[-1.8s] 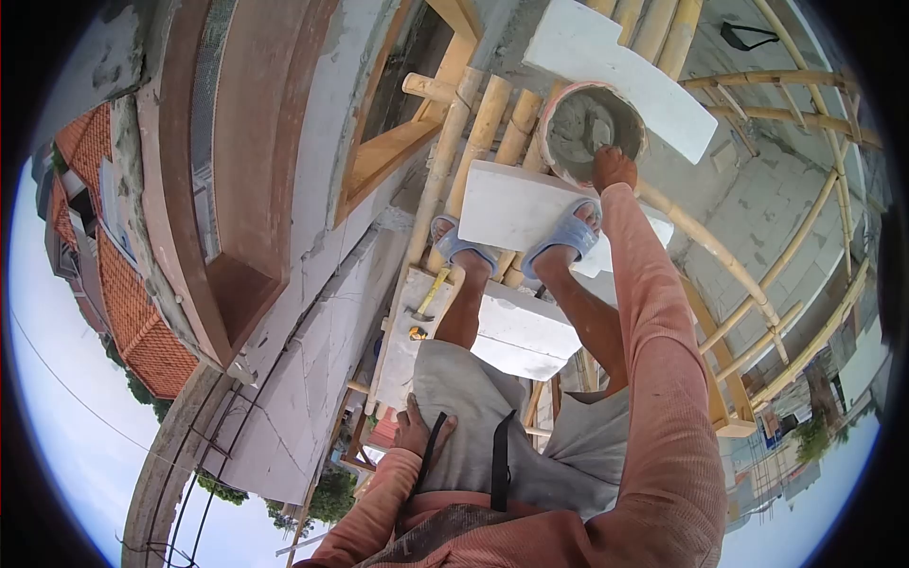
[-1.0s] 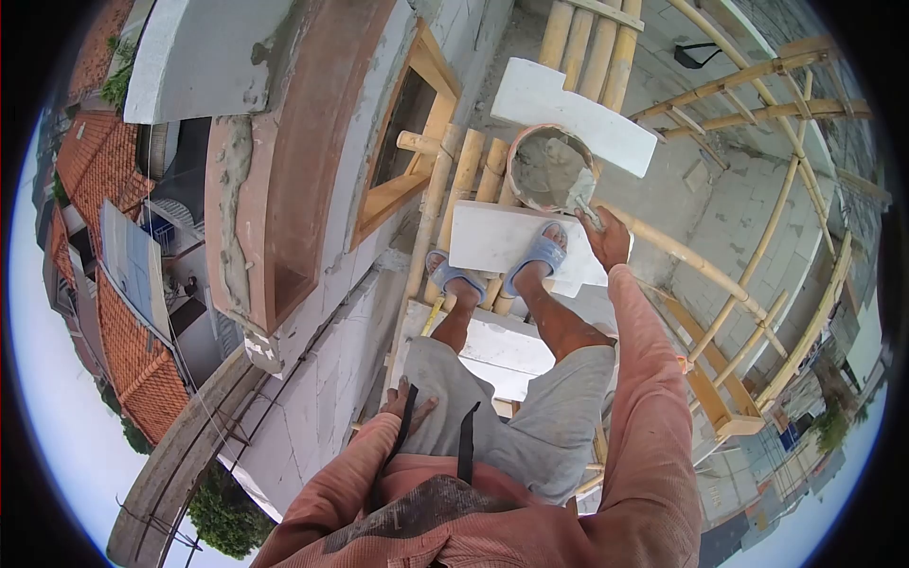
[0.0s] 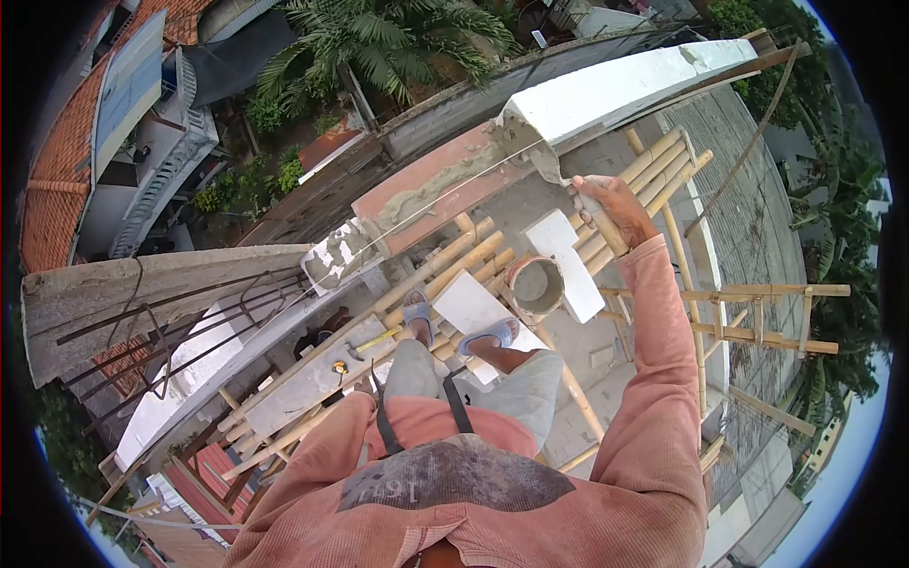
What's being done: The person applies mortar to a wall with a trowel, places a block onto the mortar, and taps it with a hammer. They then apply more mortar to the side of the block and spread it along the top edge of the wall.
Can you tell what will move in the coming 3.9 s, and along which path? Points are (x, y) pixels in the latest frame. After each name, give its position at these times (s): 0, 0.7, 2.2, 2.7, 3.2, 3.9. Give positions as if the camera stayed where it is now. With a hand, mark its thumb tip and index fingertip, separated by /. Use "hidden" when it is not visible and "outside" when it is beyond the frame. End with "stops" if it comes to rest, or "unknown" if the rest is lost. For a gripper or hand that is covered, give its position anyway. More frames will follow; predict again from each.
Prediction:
trowel with wooden handle: (564, 180) (632, 165) (611, 181) (577, 305) (564, 310) (539, 305)
right hand: (575, 180)/(575, 194) (680, 201)/(675, 199) (596, 209)/(600, 212) (556, 325)/(550, 327) (548, 327)/(539, 330) (538, 306)/(531, 314)

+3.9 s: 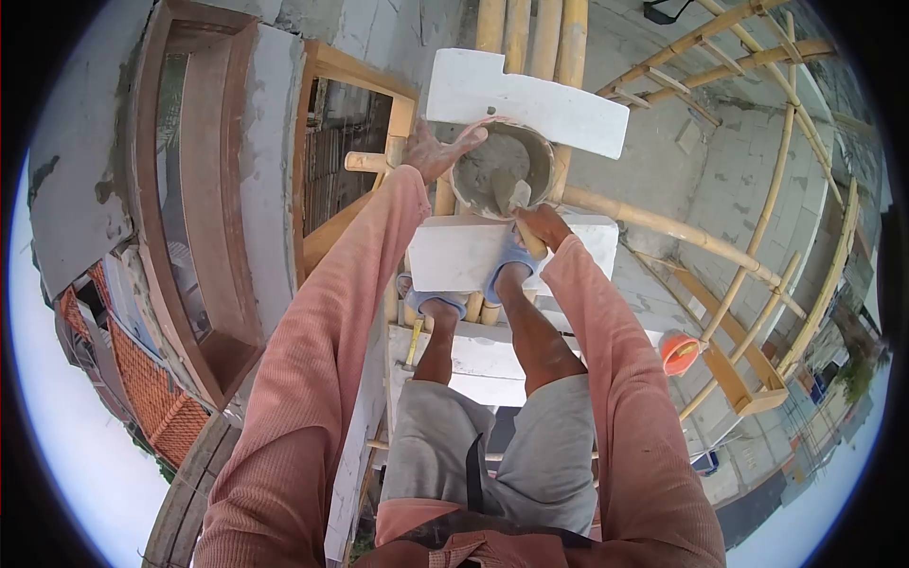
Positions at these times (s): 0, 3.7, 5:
long white notched block: (527, 102) (537, 110) outside
left hand: (483, 139)/(418, 118) (444, 109)/(448, 67) outside
right hand: (513, 207)/(518, 220) (548, 115)/(538, 71) outside

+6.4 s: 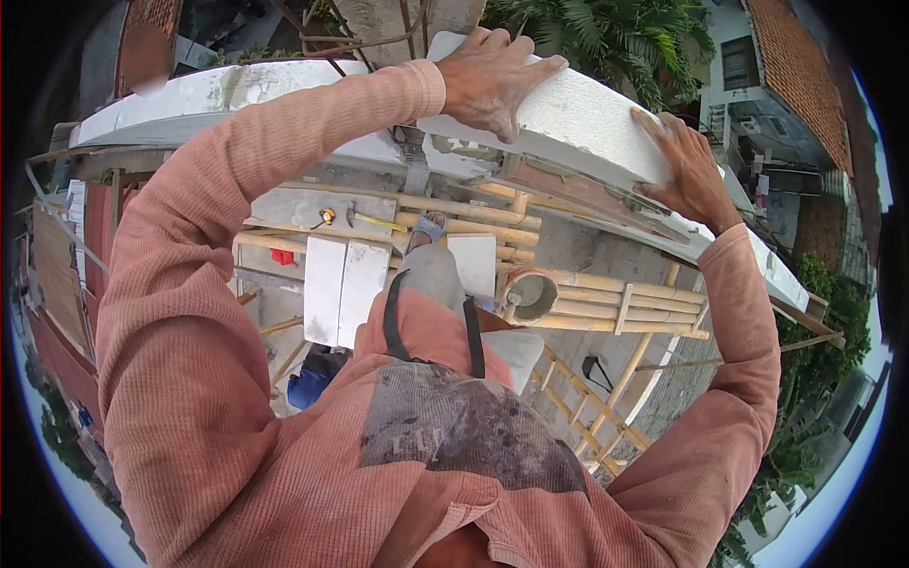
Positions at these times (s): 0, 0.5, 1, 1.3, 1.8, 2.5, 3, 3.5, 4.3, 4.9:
long white notched block: (575, 116) (573, 118) (554, 133) (549, 136) (543, 150) (567, 152) stops
yellow-handled claw hammer: (374, 220) (374, 220) (374, 220) (374, 220) (374, 220) (374, 220) (367, 219) (389, 212) (591, 270) (596, 258)
left hand: (503, 129)/(559, 63) (506, 141)/(551, 72) (493, 143)/(540, 88) (488, 153)/(533, 93) (480, 161)/(526, 103) (525, 127)/(509, 97) (505, 128)/(490, 100) (511, 124)/(494, 96) (529, 124)/(517, 97) (536, 126)/(517, 94)
right hand: (645, 188)/(641, 113) (641, 188)/(630, 116) (609, 187)/(604, 129) (600, 190)/(594, 136) (589, 190)/(583, 143) (477, 258)/(478, 259) (385, 218)/(383, 220) (408, 227)/(412, 229) (583, 285)/(557, 272) (587, 267)/(561, 251)

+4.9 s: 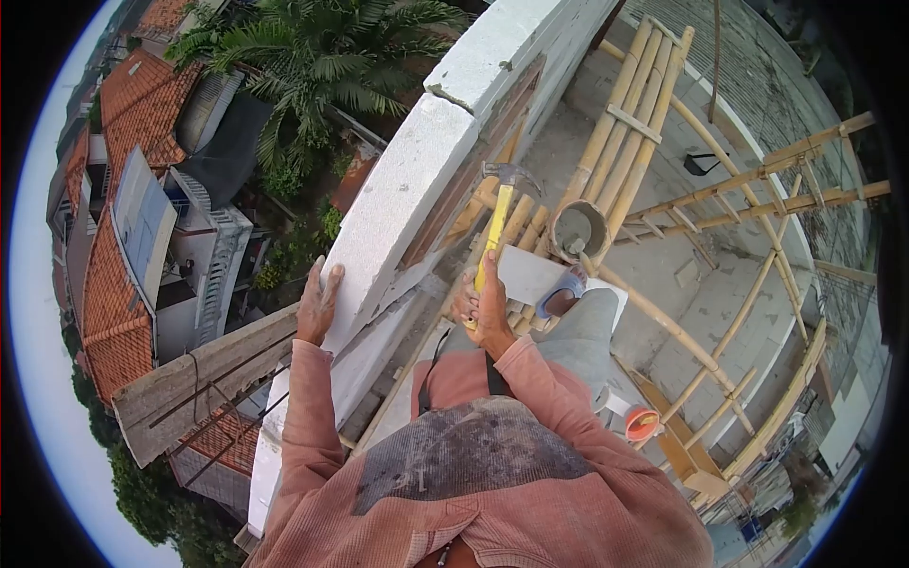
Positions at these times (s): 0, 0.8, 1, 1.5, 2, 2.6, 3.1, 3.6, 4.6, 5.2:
yellow-handled claw hammer: (497, 224) (387, 250) (454, 196) (419, 214) (365, 304) (419, 244) (416, 243) (369, 289) (343, 288) (323, 260)
left hand: (338, 268)/(320, 258) (341, 270)/(321, 264) (339, 266)/(316, 260) (324, 296)/(296, 290) (322, 340)/(333, 349) (325, 334)/(336, 356) (318, 339)/(332, 354) (317, 357)/(328, 357) (340, 392)/(332, 386) (354, 331)/(347, 325)
right hand: (494, 251)/(466, 278) (445, 299)/(479, 288) (477, 241)/(509, 242) (461, 247)/(495, 241) (419, 323)/(449, 304) (463, 275)/(495, 263) (457, 276)/(491, 270) (417, 313)/(448, 307) (387, 298)/(429, 286) (273, 205)/(300, 191)

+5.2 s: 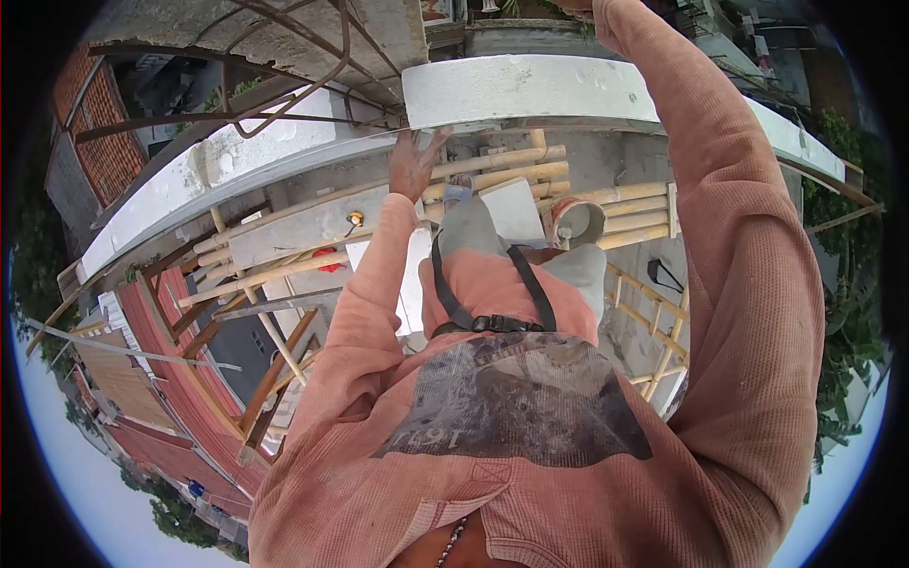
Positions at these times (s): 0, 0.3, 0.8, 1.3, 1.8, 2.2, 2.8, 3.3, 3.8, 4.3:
yellow-handled claw hammer: (525, 56) (508, 38) (513, 38) (595, 18) (580, 109) (632, 90) (646, 132) (660, 137) (658, 130) (631, 147)
left hand: (449, 129)/(423, 115) (450, 128)/(423, 117) (449, 131)/(420, 129) (447, 131)/(422, 128) (445, 127)/(420, 124) (444, 130)/(422, 123) (444, 131)/(423, 128) (569, 44)/(533, 42) (539, 40)/(502, 48) (537, 40)/(501, 45)
right hand: outside/(582, 4) (536, 4)/(559, 13) (530, 19)/(547, 17) (613, 79)/(631, 69) (597, 169)/(610, 156) (634, 169)/(651, 151) (631, 183)/(648, 174) (651, 178)/(638, 193) (646, 185)/(646, 198) (624, 187)/(626, 202)

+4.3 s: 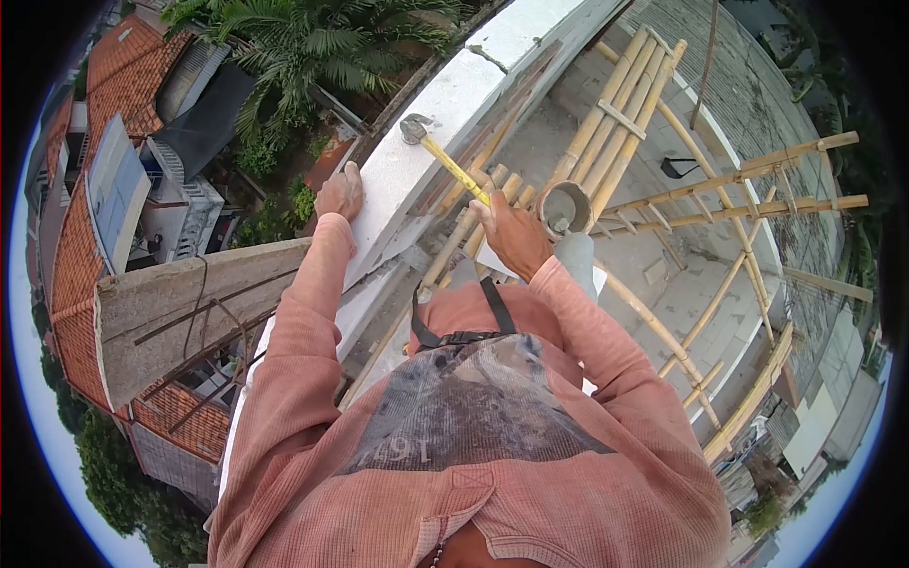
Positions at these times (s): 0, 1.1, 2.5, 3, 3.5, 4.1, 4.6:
yellow-handled claw hammer: (454, 169) (556, 221) (510, 210) (448, 200) (387, 226) (382, 232) (366, 247)
left hand: (351, 162)/(344, 182) (351, 151)/(351, 171) (347, 327)/(358, 318) (362, 285)/(351, 282) (280, 373)/(286, 361) (232, 379)/(220, 339) (228, 378)/(218, 340)
right hand: (478, 202)/(499, 204) (554, 260)/(545, 283) (531, 239)/(536, 261) (468, 243)/(481, 239) (413, 251)/(438, 245) (411, 259)/(434, 246) (395, 272)/(423, 264)

